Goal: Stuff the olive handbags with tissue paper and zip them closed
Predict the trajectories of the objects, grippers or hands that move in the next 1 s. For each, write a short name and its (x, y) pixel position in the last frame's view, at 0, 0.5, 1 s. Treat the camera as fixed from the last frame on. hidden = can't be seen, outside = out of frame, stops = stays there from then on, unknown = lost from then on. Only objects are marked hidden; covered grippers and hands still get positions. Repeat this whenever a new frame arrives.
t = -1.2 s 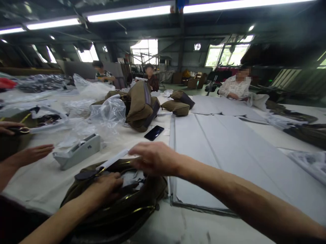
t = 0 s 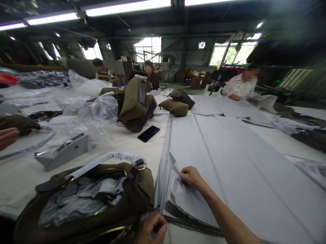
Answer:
flat white tissue paper sheet: (237, 173) (225, 167) (219, 166)

